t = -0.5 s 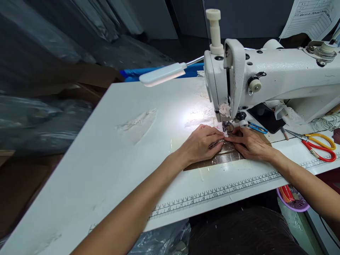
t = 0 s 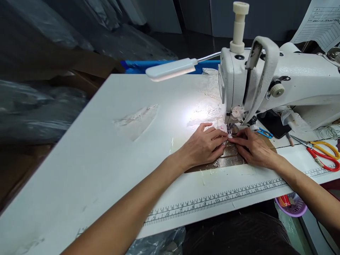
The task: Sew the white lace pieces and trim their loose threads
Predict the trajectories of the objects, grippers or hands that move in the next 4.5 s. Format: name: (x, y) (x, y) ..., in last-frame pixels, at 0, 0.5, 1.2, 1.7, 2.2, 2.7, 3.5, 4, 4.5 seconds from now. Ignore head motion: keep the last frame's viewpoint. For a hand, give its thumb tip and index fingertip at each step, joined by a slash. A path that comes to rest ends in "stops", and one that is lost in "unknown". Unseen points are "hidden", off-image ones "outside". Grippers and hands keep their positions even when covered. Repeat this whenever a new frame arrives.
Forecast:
white lace piece: (138, 120) (138, 120) (138, 120) (138, 120) (130, 126) (155, 144) (214, 158) (212, 151) (224, 151)
white lace piece: (214, 123) (211, 120) (211, 119) (213, 119) (204, 120) (204, 120) (204, 120) (210, 112) (208, 110)
left hand: (224, 143)/(228, 141) (223, 141)/(228, 135) (224, 140)/(228, 131) (215, 125)/(221, 121) (132, 113)/(129, 116) (153, 129)/(154, 145) (194, 133)/(195, 133) (221, 119)/(221, 119) (224, 155)/(228, 141)
right hand: (237, 145)/(227, 140) (235, 142)/(229, 136) (244, 132)/(241, 137) (244, 139)/(239, 140) (241, 144)/(234, 136) (230, 162)/(222, 165) (229, 139)/(238, 151) (232, 141)/(234, 147) (236, 146)/(234, 141)

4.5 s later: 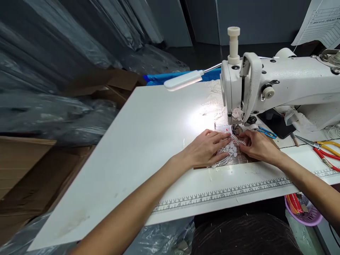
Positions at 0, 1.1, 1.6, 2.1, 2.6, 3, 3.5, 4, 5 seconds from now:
left hand: (228, 153)/(232, 141) (229, 148)/(231, 149) (229, 149)/(234, 148) (229, 149)/(233, 148) (229, 147)/(233, 149) (230, 147)/(232, 148) (229, 144)/(230, 143) (227, 146)/(231, 139) (227, 142)/(233, 136)
right hand: (239, 145)/(238, 141) (240, 139)/(235, 138) (239, 146)/(230, 140) (242, 144)/(232, 139) (242, 143)/(233, 140) (242, 144)/(233, 140) (242, 151)/(231, 149) (242, 151)/(230, 148) (238, 149)/(230, 144)

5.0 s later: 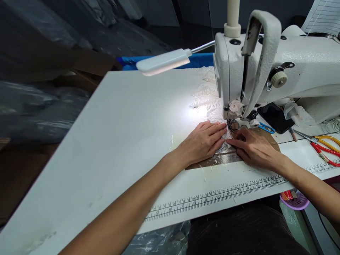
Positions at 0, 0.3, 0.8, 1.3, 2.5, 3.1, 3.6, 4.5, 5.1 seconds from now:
white lace piece: (223, 142) (223, 140) (222, 140) (222, 139) (221, 132) (220, 134) (220, 127) stops
left hand: (222, 139)/(229, 131) (222, 139)/(229, 131) (222, 139)/(230, 131) (221, 139)/(229, 132) (224, 132)/(229, 128) (221, 125)/(222, 124) (227, 132)/(228, 134) (228, 135)/(229, 137) (227, 137)/(227, 139)
right hand: (235, 146)/(226, 140) (235, 146)/(225, 140) (236, 146)/(224, 140) (236, 145)/(225, 140) (235, 141)/(224, 133) (245, 133)/(238, 136) (241, 134)/(234, 134) (241, 135)/(232, 132) (238, 140)/(228, 135)

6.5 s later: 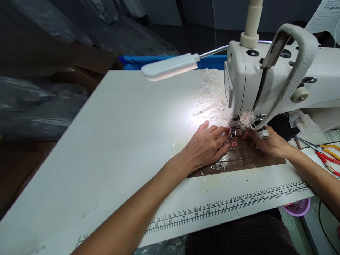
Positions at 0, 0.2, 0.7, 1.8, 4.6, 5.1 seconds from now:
white lace piece: (219, 125) (218, 125) (221, 128) (209, 145) (201, 212) (201, 212)
blue thread snips: (273, 134) (272, 132) (272, 129) (254, 151) (270, 175) (270, 184)
left hand: (230, 143)/(230, 135) (230, 142)/(230, 135) (230, 142)/(229, 130) (216, 130)/(217, 134) unknown
right hand: (245, 130)/(246, 141) (244, 132)/(245, 140) (258, 125)/(253, 127) (250, 150)/(248, 151) (267, 172)/(265, 176) (261, 180)/(270, 187)

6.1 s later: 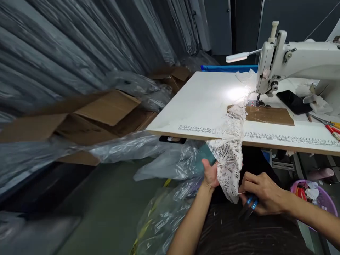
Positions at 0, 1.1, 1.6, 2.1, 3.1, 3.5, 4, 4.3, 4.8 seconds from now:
white lace piece: (229, 177) (231, 195) (230, 193) (279, 136) stops
white lace piece: (227, 147) (235, 159) (235, 159) (237, 156) (231, 186) (227, 182) (228, 182) (230, 185) (222, 188)
white lace piece: (233, 124) (233, 124) (233, 124) (233, 124) (233, 124) (233, 124) (233, 124) (233, 124) (234, 154)
blue thread snips: (250, 205) (241, 176) (241, 176) (243, 178) (246, 182) (237, 172) (236, 173) (240, 168) (245, 159)
left hand: (203, 160)/(233, 157) (235, 180)/(236, 179) (233, 177)/(235, 177) (232, 150)/(231, 148) (236, 177)/(233, 178) (232, 175)/(232, 175) (234, 173)/(232, 177) (235, 172)/(236, 175) (221, 158)/(224, 157)
right hand: (244, 192)/(239, 195) (235, 173)/(238, 185) (233, 179)/(237, 183) unknown

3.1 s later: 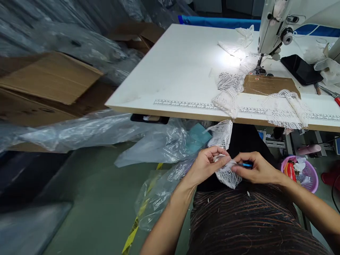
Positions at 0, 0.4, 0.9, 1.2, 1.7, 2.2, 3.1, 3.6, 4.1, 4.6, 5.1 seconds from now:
white lace piece: (228, 172) (223, 166) (223, 166) (225, 168) (216, 172) (216, 172) (216, 172) (216, 172) (216, 172) (216, 172) (198, 163)
white lace piece: (222, 133) (222, 133) (222, 133) (222, 133) (229, 134) (225, 176) (227, 162) (227, 163) (228, 162) (227, 151) (227, 151)
blue thread snips: (244, 164) (233, 154) (232, 155) (236, 148) (243, 139) (246, 169) (236, 145) (235, 149) (244, 148) (244, 142) (245, 143)
left hand: (232, 159)/(228, 159) (228, 157)/(227, 157) (230, 155)/(228, 159) (231, 153)/(232, 156) (214, 138)/(217, 138) (236, 161)/(235, 162) (232, 149)/(232, 150) (232, 154)/(230, 158) (226, 164)/(223, 160) (212, 146)/(209, 152) (187, 158)/(184, 162)
right hand: (230, 169)/(231, 173) (228, 150)/(230, 163) (228, 151)/(233, 161) (236, 142)/(237, 149) (227, 136)/(233, 134) (233, 171)/(233, 173) (233, 141)/(234, 151) (229, 148)/(233, 154) (234, 151)/(238, 152) (237, 141)/(240, 145) (238, 140)/(242, 144)

